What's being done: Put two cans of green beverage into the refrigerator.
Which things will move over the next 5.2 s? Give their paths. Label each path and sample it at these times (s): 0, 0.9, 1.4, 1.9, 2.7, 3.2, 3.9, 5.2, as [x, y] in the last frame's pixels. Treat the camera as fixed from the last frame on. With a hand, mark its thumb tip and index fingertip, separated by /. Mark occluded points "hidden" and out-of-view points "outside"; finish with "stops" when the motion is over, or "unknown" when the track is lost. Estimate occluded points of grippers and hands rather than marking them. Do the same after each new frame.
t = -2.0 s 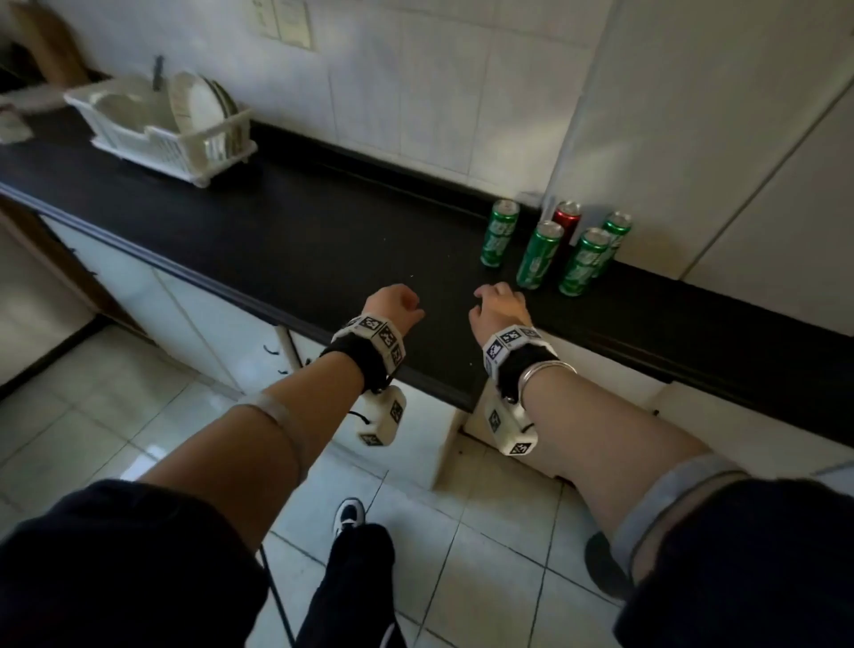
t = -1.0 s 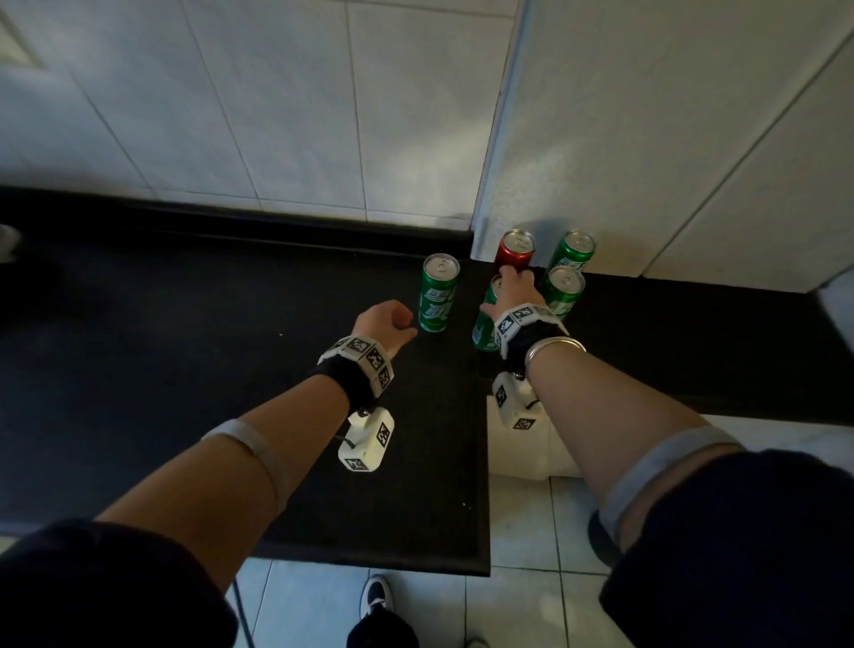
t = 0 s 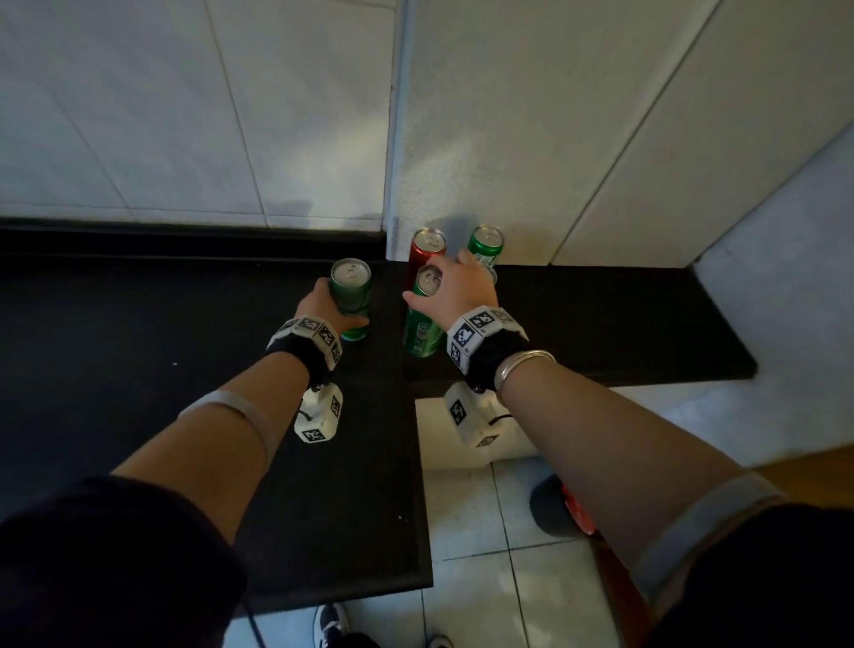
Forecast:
green soda can: [351, 297] [340, 302] [411, 318] [589, 418] outside outside hidden hidden
green soda can: [426, 315] [404, 331] [464, 353] [643, 472] outside outside hidden hidden
left hand: [366, 322]/[333, 290] [350, 324]/[337, 279] [420, 346]/[417, 293] [601, 463]/[599, 388] outside outside unknown
right hand: [405, 292]/[431, 263] [382, 308]/[413, 281] [445, 327]/[480, 305] [649, 452]/[690, 428] outside unknown

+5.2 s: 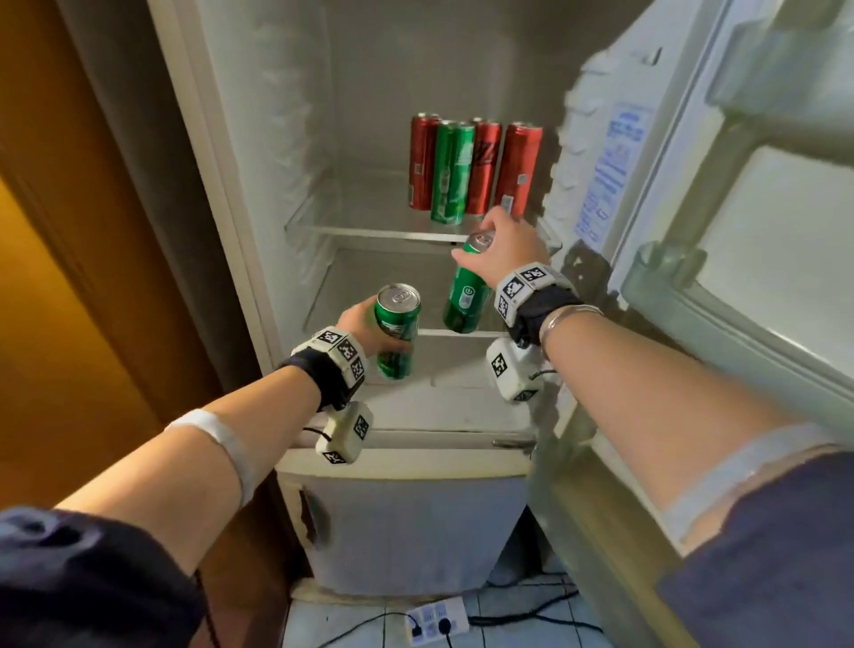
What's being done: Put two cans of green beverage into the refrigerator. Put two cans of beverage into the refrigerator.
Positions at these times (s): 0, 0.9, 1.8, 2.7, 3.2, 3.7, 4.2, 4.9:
green soda can: [396, 330] [397, 236] [376, 134] [390, 147] [404, 165] hidden hidden hidden
green soda can: [468, 285] [498, 187] [501, 181] [499, 175] [497, 191] [497, 191] hidden hidden
left hand: [414, 348]/[394, 308] [413, 260]/[412, 237] [397, 151]/[379, 136] [392, 172]/[383, 153] [371, 307]/[359, 284] [242, 593]/[232, 549] outside unknown
right hand: [454, 251]/[483, 234] [482, 137]/[515, 125] [509, 163]/[523, 128] [496, 186]/[507, 144] [428, 295]/[421, 261] [308, 525]/[292, 482] outside unknown

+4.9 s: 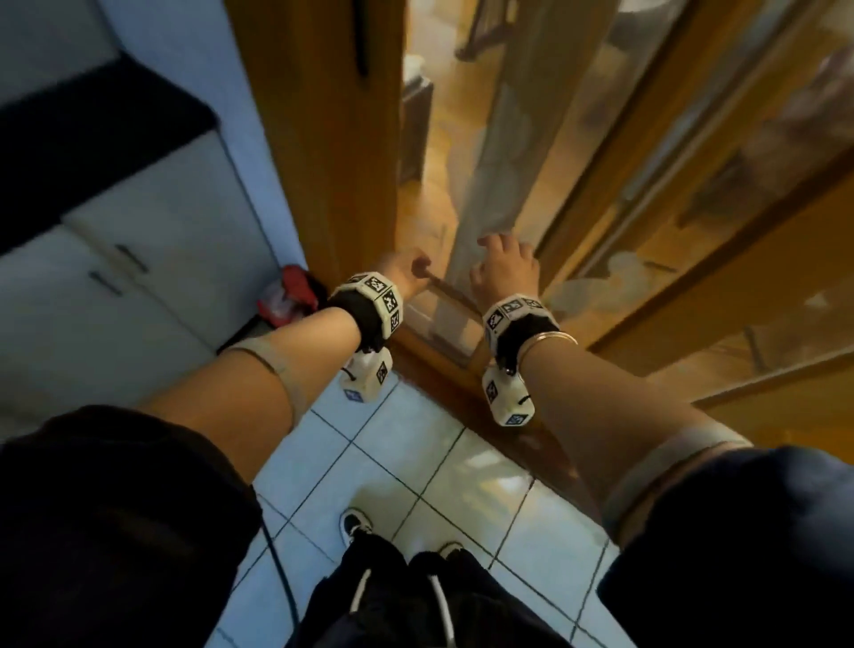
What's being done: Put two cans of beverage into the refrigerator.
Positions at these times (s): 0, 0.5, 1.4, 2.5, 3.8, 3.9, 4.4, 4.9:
green soda can: hidden outside outside outside [19, 154] [97, 173] [385, 302] [590, 441]
red soda can: hidden outside outside outside outside [9, 164] [326, 261] [547, 372]
left hand: [426, 280]/[425, 264] [99, 268]/[91, 253] outside outside outside [21, 196]/[21, 151] [319, 295]/[339, 251] [523, 396]/[562, 367]
right hand: [478, 267]/[481, 239] [149, 224]/[139, 203] outside outside outside/[19, 117] [47, 166]/[103, 135] [358, 287]/[410, 284] [574, 410]/[635, 448]

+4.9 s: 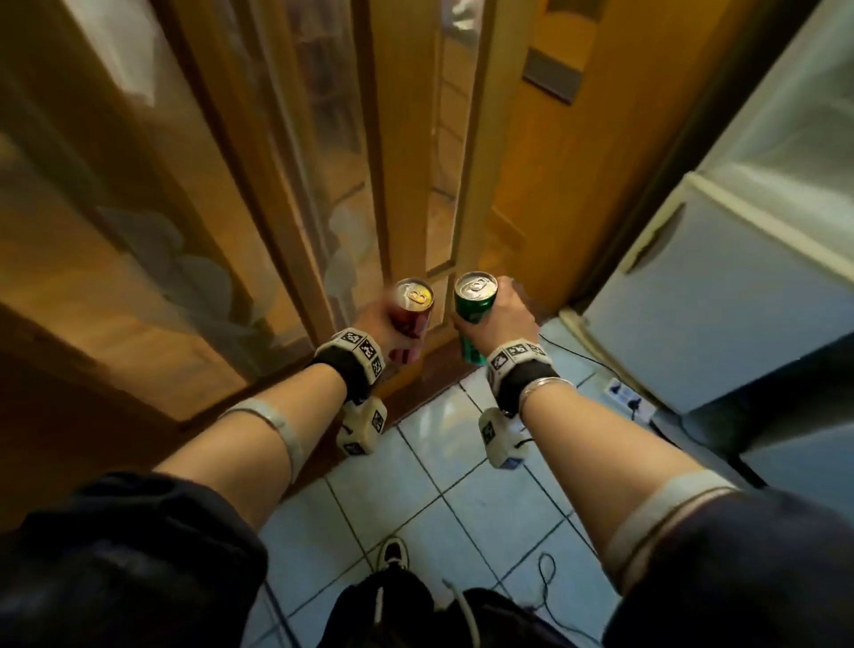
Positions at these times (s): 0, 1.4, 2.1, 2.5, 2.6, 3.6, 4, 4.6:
green soda can: [475, 315] [846, 184] outside outside outside stops
red soda can: [410, 319] [791, 150] outside outside outside outside outside outside
left hand: [422, 347]/[410, 306] [786, 170]/[790, 152] outside outside outside outside outside outside
right hand: [451, 314]/[491, 287] [834, 165]/outside outside outside outside outside outside outside

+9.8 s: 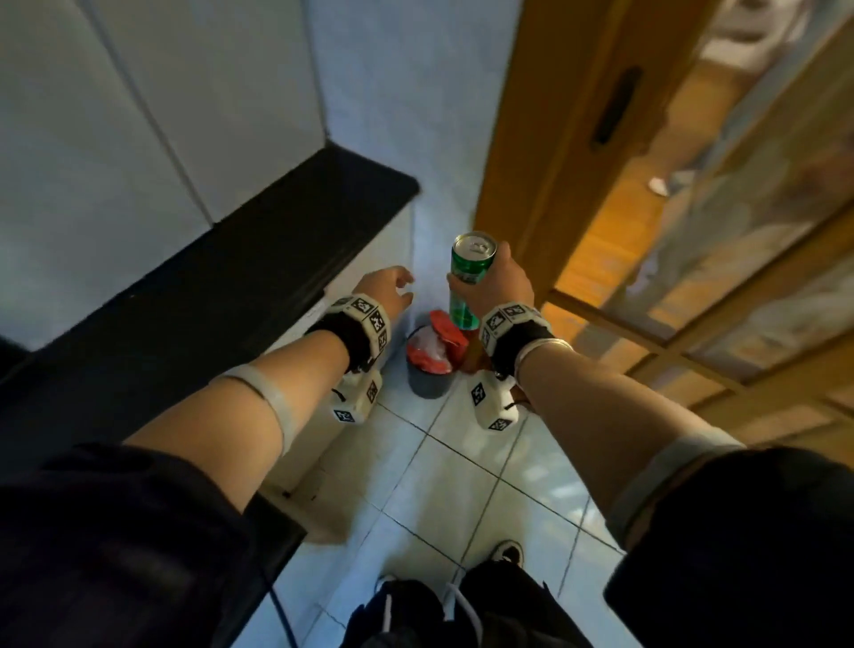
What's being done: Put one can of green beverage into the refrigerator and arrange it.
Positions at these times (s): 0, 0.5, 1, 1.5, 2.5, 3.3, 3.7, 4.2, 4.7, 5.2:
green soda can: [470, 281] [756, 336] outside outside outside hidden hidden hidden hidden hidden
left hand: [411, 294]/[411, 279] [690, 325]/[689, 315] outside outside outside unknown
right hand: [451, 276]/[487, 253] [751, 323]/[794, 323] outside outside outside unknown

